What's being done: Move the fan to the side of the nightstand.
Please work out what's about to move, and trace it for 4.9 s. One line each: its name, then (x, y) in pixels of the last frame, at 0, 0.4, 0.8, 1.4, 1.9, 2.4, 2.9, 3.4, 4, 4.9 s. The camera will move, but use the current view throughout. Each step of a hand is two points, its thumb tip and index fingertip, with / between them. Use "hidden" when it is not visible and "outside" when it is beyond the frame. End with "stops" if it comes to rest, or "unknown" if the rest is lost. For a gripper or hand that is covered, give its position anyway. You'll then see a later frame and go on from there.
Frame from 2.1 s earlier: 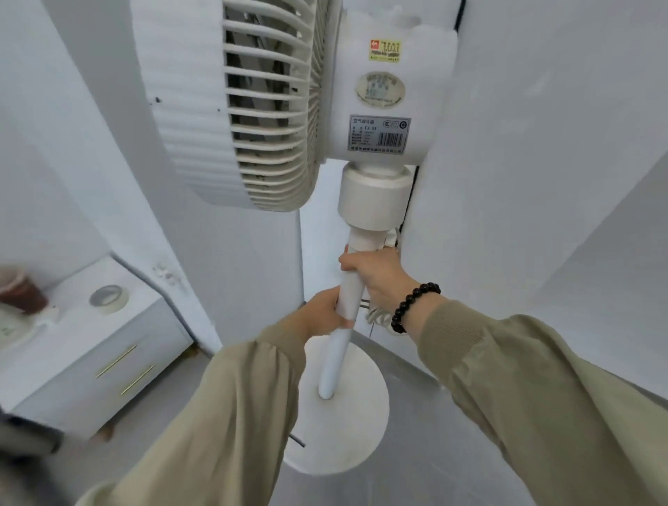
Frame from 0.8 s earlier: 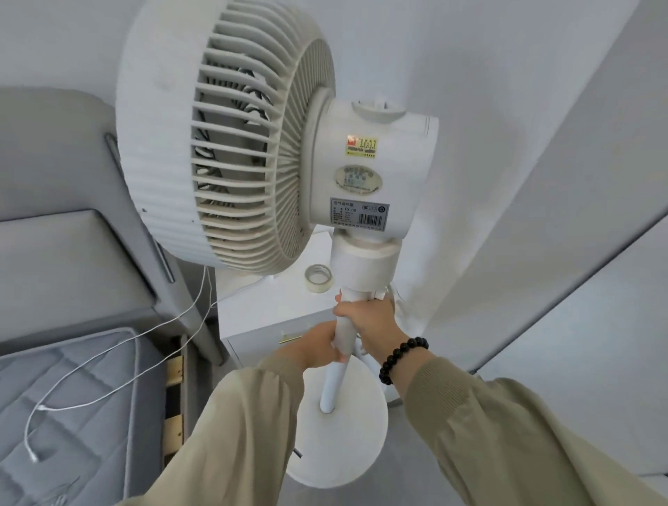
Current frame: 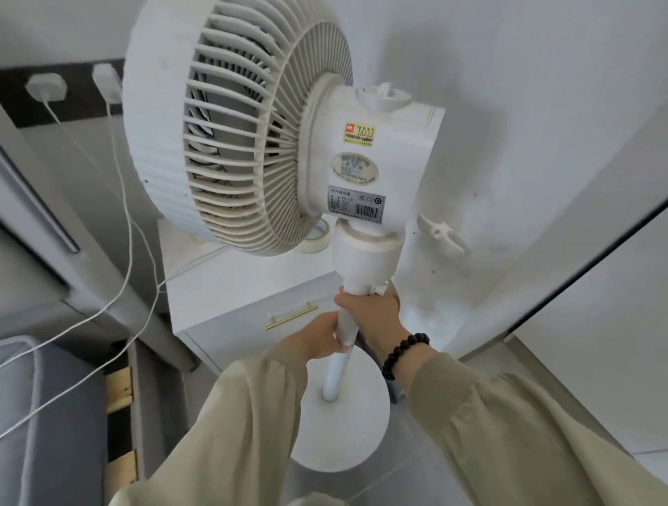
white pedestal fan: (353, 209) (337, 257) (345, 282) (349, 274) (331, 269) (309, 304) (301, 308) (308, 295) (337, 313) (324, 306)
white power cord with plug: hidden hidden hidden (291, 503) outside stops
left hand: (350, 347)/(354, 332) (345, 363)/(349, 354) (334, 379)/(340, 363) (344, 374)/(348, 366) (337, 356)/(343, 346) (316, 362)/(306, 368) (258, 263)/(271, 253) (262, 225)/(233, 179) (282, 235)/(255, 214) (204, 240)/(201, 189)
right hand: (338, 301)/(350, 296) (340, 337)/(351, 337) (331, 353)/(339, 354) (335, 345)/(345, 345) (350, 362)/(349, 361) (375, 302)/(375, 295) (314, 280)/(355, 244) (311, 290)/(350, 247) (367, 270)/(368, 263) (366, 245)/(360, 241)

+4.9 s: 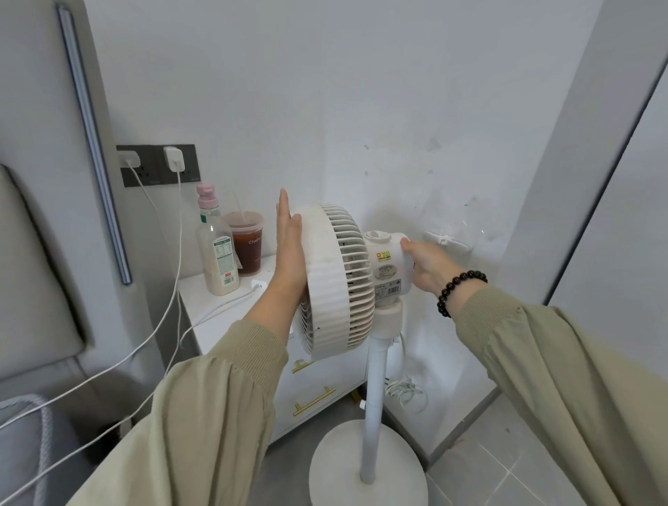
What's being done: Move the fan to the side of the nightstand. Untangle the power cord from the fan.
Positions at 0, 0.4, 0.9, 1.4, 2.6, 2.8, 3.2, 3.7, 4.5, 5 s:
white pedestal fan: (374, 294) (369, 296) (350, 306) (351, 306) (328, 303) (322, 301) (320, 306) (300, 325) stops
white power cord with plug: (403, 390) (403, 390) (403, 390) (403, 390) (403, 390) (403, 390) (403, 390) (403, 390) (397, 394) (414, 340)
left hand: (304, 210)/(288, 190) (327, 219)/(312, 173) (300, 238)/(281, 190) (306, 236)/(304, 198) (265, 197)/(289, 176) (261, 204)/(283, 187) (306, 221)/(300, 235) (371, 342)/(372, 329) (363, 396)/(368, 396) (378, 355)/(385, 356)
right hand: (399, 242)/(390, 245) (401, 234)/(396, 236) (381, 247)/(372, 247) (387, 243)/(376, 243) (358, 220)/(352, 231) (353, 230)/(346, 240) (368, 253)/(366, 256) (399, 313)/(398, 315) (396, 407)/(381, 381) (394, 368)/(388, 367)

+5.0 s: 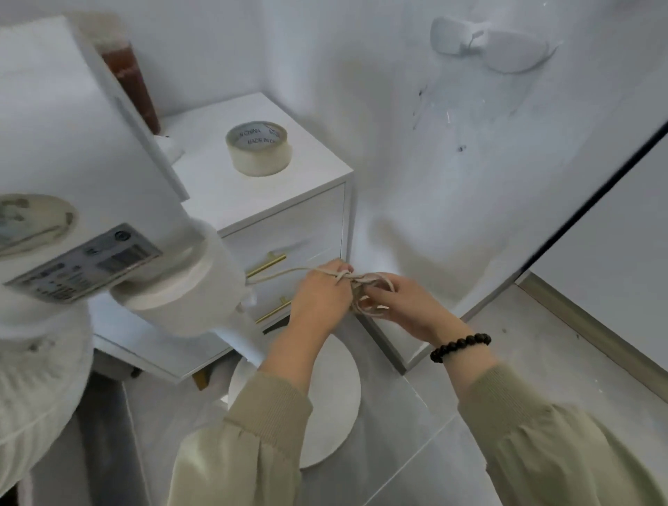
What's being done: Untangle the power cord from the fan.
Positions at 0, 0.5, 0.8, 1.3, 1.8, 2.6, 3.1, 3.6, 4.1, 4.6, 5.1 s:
white power cord with plug: (367, 291) (380, 268) (343, 254) (336, 264) (329, 265) (364, 277) (383, 293) (383, 286) (374, 287) (372, 289) (366, 312)
left hand: (336, 273)/(349, 271) (360, 259)/(361, 281) (342, 228)/(366, 272) (369, 242)/(371, 250) (356, 247)/(366, 252) (380, 241)/(386, 244) (385, 243)/(395, 253) (375, 238)/(371, 312) (379, 196)/(378, 239) (388, 235)/(389, 258) (367, 232)/(377, 249)
right hand: (361, 291)/(352, 288) (380, 254)/(381, 269) (370, 253)/(355, 235) (377, 236)/(370, 231) (384, 243)/(374, 239) (428, 228)/(419, 223) (418, 235)/(400, 258) (410, 242)/(410, 250) (413, 235)/(411, 247) (396, 262)/(407, 256) (404, 273)/(402, 277)

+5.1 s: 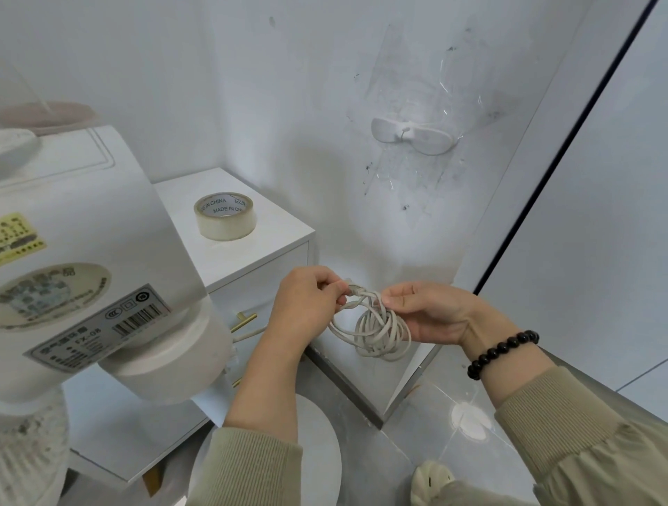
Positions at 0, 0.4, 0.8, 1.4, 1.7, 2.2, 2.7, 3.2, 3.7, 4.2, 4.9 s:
white power cord with plug: (376, 323) (377, 320) (369, 332) (367, 327) (374, 311) (377, 307) (376, 321) (390, 304) (359, 288) (373, 280) (369, 283)
left hand: (339, 281)/(349, 294) (370, 284)/(343, 297) (357, 298)/(350, 290) (350, 311)/(344, 259) (348, 292)/(351, 301) (357, 289)/(366, 292) (361, 294)/(368, 300) (347, 304)/(369, 293) (334, 276)/(341, 262) (379, 299)/(359, 245) (347, 282)/(379, 258)
right hand: (379, 310)/(376, 316) (357, 305)/(377, 305) (358, 311)/(366, 315) (368, 306)/(368, 312) (389, 285)/(383, 292) (383, 273)/(374, 278) (378, 292)/(370, 295) (417, 258)/(411, 256) (379, 287)/(358, 274) (384, 267)/(377, 289) (387, 283)/(389, 284)

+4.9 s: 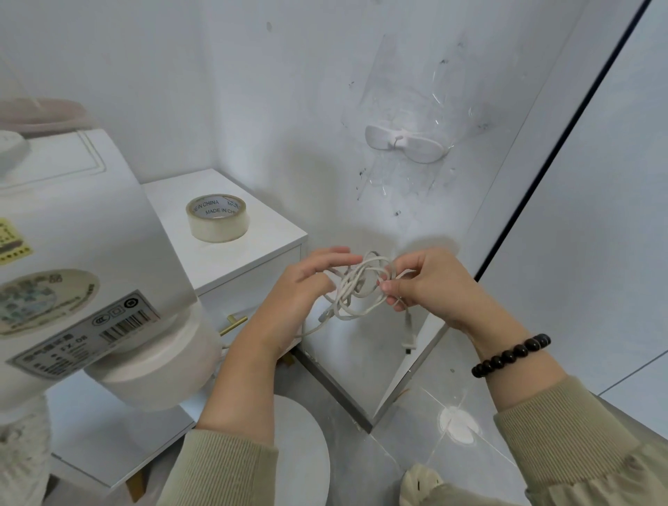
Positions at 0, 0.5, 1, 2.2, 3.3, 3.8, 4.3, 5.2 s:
white power cord with plug: (360, 287) (359, 307) (353, 286) (378, 307) (372, 300) (351, 292) (344, 293) (368, 289)
left hand: (339, 287)/(371, 263) (362, 293)/(368, 271) (317, 254)/(311, 228) (341, 311)/(375, 293) (347, 268)/(360, 273) (309, 265)/(323, 267) (294, 262)/(293, 259) (339, 314)/(347, 319)
right hand: (378, 288)/(380, 289) (368, 282)/(372, 284) (371, 289)/(377, 293) (384, 292)/(375, 296) (380, 289)/(374, 293) (375, 307)/(361, 309) (384, 307)/(387, 292) (406, 259)/(394, 252)

